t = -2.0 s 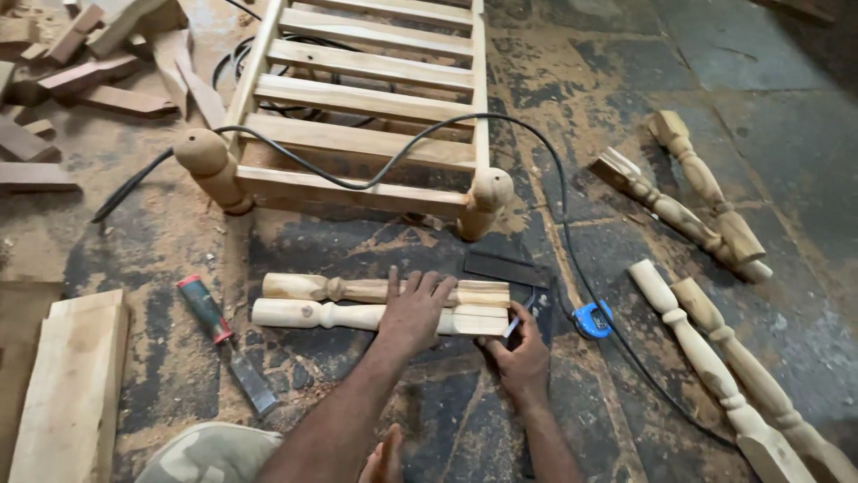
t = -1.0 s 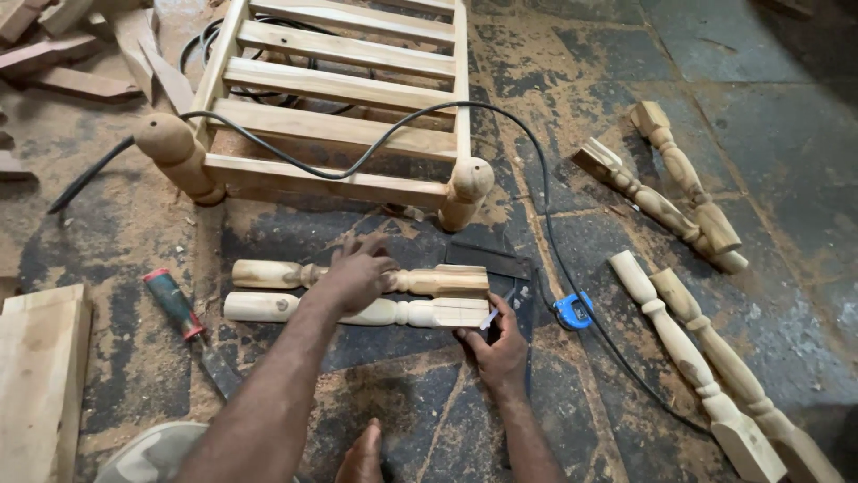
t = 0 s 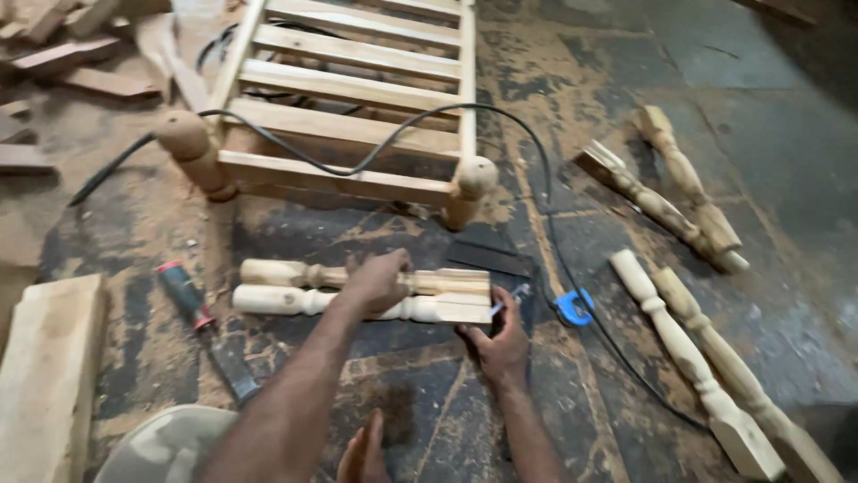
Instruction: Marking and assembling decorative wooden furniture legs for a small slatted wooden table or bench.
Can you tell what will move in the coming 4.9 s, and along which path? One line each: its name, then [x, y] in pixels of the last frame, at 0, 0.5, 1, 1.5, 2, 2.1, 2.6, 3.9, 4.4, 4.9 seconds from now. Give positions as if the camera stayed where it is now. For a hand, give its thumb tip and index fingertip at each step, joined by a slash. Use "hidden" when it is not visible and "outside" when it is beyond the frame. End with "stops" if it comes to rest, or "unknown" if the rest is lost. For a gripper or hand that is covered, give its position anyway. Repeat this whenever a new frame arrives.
tan turned wooden leg: [365, 279] [355, 281] [356, 279] [356, 279] [354, 281] [358, 276] [348, 276] stops
pale turned wooden leg: [362, 305] [352, 307] [353, 306] [352, 306] [350, 308] [353, 304] [345, 304] [337, 305] stops
black metal try square: [520, 275] [520, 275] [520, 275] [520, 275] [520, 275] [520, 275] [524, 284] [463, 285] stops
blue ballpoint pen: [499, 309] [495, 315] [497, 319] [498, 319] [502, 320] [533, 328] hidden [492, 315] stops
left hand: [407, 287]/[408, 267] [441, 336]/[456, 263] [436, 327]/[456, 262] [435, 329]/[454, 264] [437, 330]/[454, 264] [438, 330]/[455, 263] [450, 331]/[457, 263] [429, 329]/[455, 253] [432, 333]/[455, 255] [434, 333]/[454, 255]
right hand: [463, 324]/[494, 287] [469, 323]/[499, 295] [469, 321]/[495, 298] [472, 319]/[493, 300] [480, 320]/[503, 298] [496, 325]/[521, 306] [511, 318]/[546, 307] [456, 324]/[484, 304] stops

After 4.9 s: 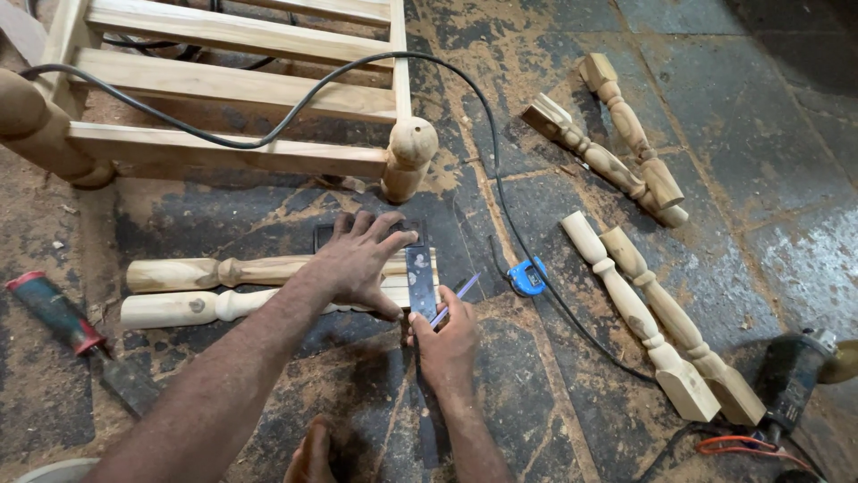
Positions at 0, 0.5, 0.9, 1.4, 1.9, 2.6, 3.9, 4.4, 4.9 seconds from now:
tan turned wooden leg: [282, 270] [282, 270] [282, 270] [282, 270] [282, 270] [288, 270] [733, 381] stops
dark-streaked turned wooden leg: [603, 161] [603, 161] [603, 161] [603, 161] [603, 161] [603, 161] [603, 161] [606, 196] [683, 302]
black metal try square: [420, 271] [415, 263] [419, 260] [420, 265] [420, 266] [491, 274] stops
blue ballpoint pen: [454, 301] [425, 290] [410, 289] [410, 312] [410, 332] [490, 302] [659, 197] [710, 223] [811, 274]
left hand: [392, 329]/[410, 238] [385, 324]/[407, 238] [387, 319]/[408, 240] [389, 317]/[408, 240] [388, 321]/[407, 238] [334, 285]/[329, 261] unknown
right hand: [417, 315]/[442, 287] [416, 284]/[421, 265] [399, 286]/[404, 263] [394, 301]/[400, 283] [395, 313]/[400, 303] [463, 321]/[491, 285] [647, 212]/[658, 193] [616, 194]/[622, 171] [721, 317]/[781, 291]

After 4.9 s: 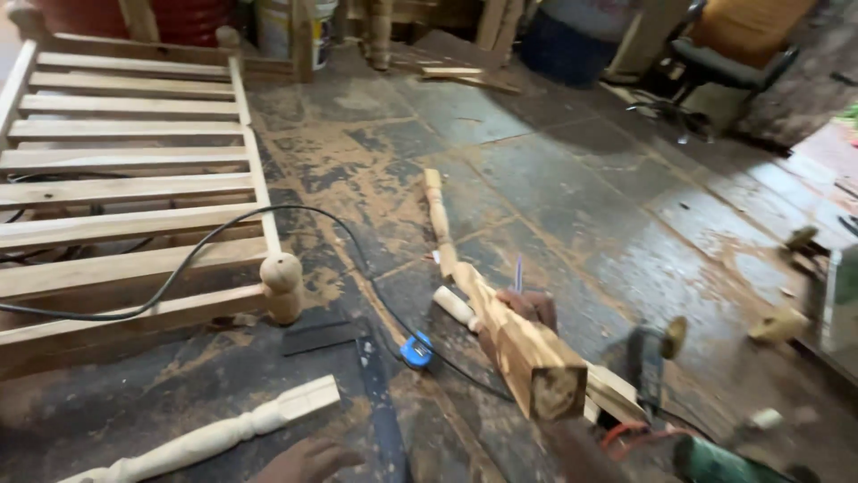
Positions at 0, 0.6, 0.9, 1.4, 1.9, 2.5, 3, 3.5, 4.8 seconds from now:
pale turned wooden leg: [208, 439] [208, 439] [208, 439] [208, 439] [208, 439] [208, 439] [208, 439] [208, 439] [163, 456]
dark-streaked turned wooden leg: [499, 322] outside [307, 466] [282, 482] [282, 466] [247, 453] [174, 404] [160, 403] [160, 425]
blue ballpoint pen: [519, 276] [462, 444] outside outside [462, 474] [423, 422] [315, 324] [336, 372] [328, 397]
left hand: [335, 482]/[357, 462] outside/[285, 457] outside/[200, 441] outside/[221, 416] outside/[221, 410] [198, 443]/[216, 429] [140, 403]/[137, 399] [260, 446]/[238, 348] [277, 436]/[269, 362]
right hand: [487, 324]/[508, 293] outside/[434, 470] outside outside outside [437, 468]/[423, 442] [315, 347]/[307, 339] [328, 390]/[334, 363] [311, 412]/[324, 377]

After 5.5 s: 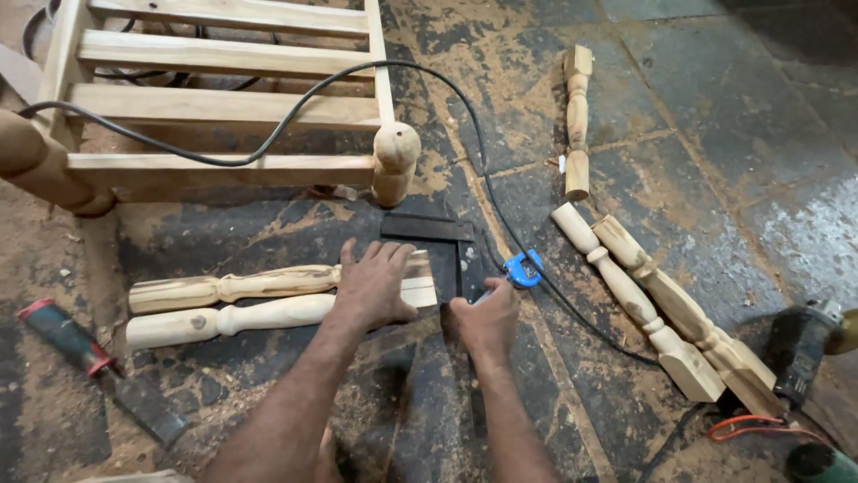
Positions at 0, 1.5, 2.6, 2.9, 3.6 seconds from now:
black metal try square: [468, 258] [401, 261] stops
blue ballpoint pen: [481, 298] [432, 306] [428, 277] [415, 281] [409, 290]
left hand: [408, 320]/[408, 249] [381, 329]/[403, 238] stops
right hand: [460, 301]/[492, 284] [404, 325]/[433, 293] [421, 273]/[420, 261] [402, 277]/[402, 265] [396, 289]/[396, 278]

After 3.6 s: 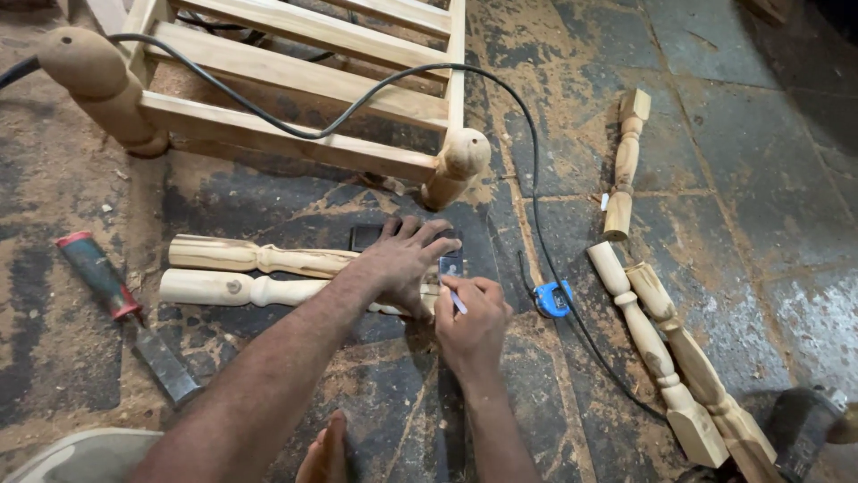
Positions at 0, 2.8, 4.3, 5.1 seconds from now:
knotted turned wooden leg: [626, 161] [648, 183] [476, 355] [433, 300]
black metal try square: [450, 268] [507, 269] stops
blue ballpoint pen: [456, 299] hidden outside outside
left hand: [417, 329]/[453, 245] [479, 353]/[484, 324] [470, 354]/[504, 340] [421, 312]/[378, 222]
right hand: [443, 296]/[444, 285] [614, 307]/[588, 280] outside [547, 471]/[571, 478]

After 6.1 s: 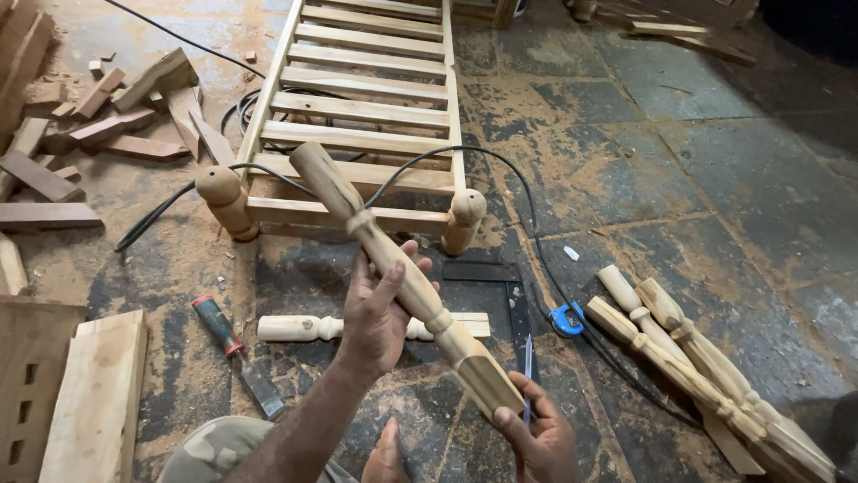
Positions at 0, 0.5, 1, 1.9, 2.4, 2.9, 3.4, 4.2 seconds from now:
knotted turned wooden leg: [402, 278] [418, 298] [413, 295] [409, 282] [411, 284] [410, 285] [427, 312] [385, 284]
blue ballpoint pen: [527, 376] [575, 409] [565, 395] [544, 354] [557, 354] [567, 360] [581, 370] [515, 274]
left hand: [395, 265]/[381, 233] [356, 263]/[406, 246] [315, 262]/[406, 243] [346, 252]/[387, 237] [348, 251]/[377, 231] [337, 254]/[367, 233] [369, 266]/[386, 260] [351, 272]/[361, 273]
right hand: [499, 410]/[511, 380] [521, 413]/[548, 399] [511, 406]/[536, 398] [538, 392]/[525, 377] [543, 393]/[533, 371] [530, 406]/[547, 361] [513, 422]/[548, 373] [494, 309]/[506, 281]

